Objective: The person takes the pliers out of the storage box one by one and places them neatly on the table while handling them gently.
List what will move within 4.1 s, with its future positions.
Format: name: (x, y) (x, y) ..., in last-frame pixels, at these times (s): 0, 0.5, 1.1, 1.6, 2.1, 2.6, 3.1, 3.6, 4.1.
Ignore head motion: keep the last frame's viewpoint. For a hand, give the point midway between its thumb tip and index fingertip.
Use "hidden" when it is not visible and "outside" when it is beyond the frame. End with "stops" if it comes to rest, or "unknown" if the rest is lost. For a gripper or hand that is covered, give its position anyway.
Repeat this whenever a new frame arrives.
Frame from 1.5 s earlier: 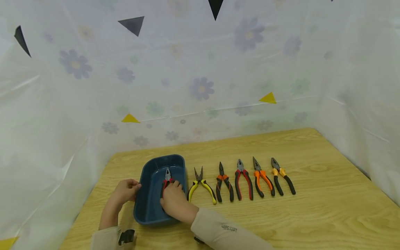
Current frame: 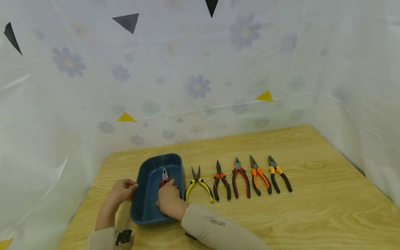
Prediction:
red and black combination pliers: (166, 185) (166, 185) (163, 183) (158, 180) (158, 177) (163, 175) (169, 175) (184, 171) (196, 171)
right hand: (166, 197) (165, 196) (161, 194) (158, 191) (160, 185) (166, 184) (172, 185) (187, 181) (201, 183)

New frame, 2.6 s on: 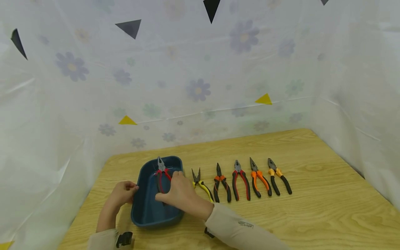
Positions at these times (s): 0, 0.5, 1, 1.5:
red and black combination pliers: (164, 176) (170, 176) (185, 173) (196, 173)
right hand: (167, 186) (173, 187) (188, 183) (201, 185)

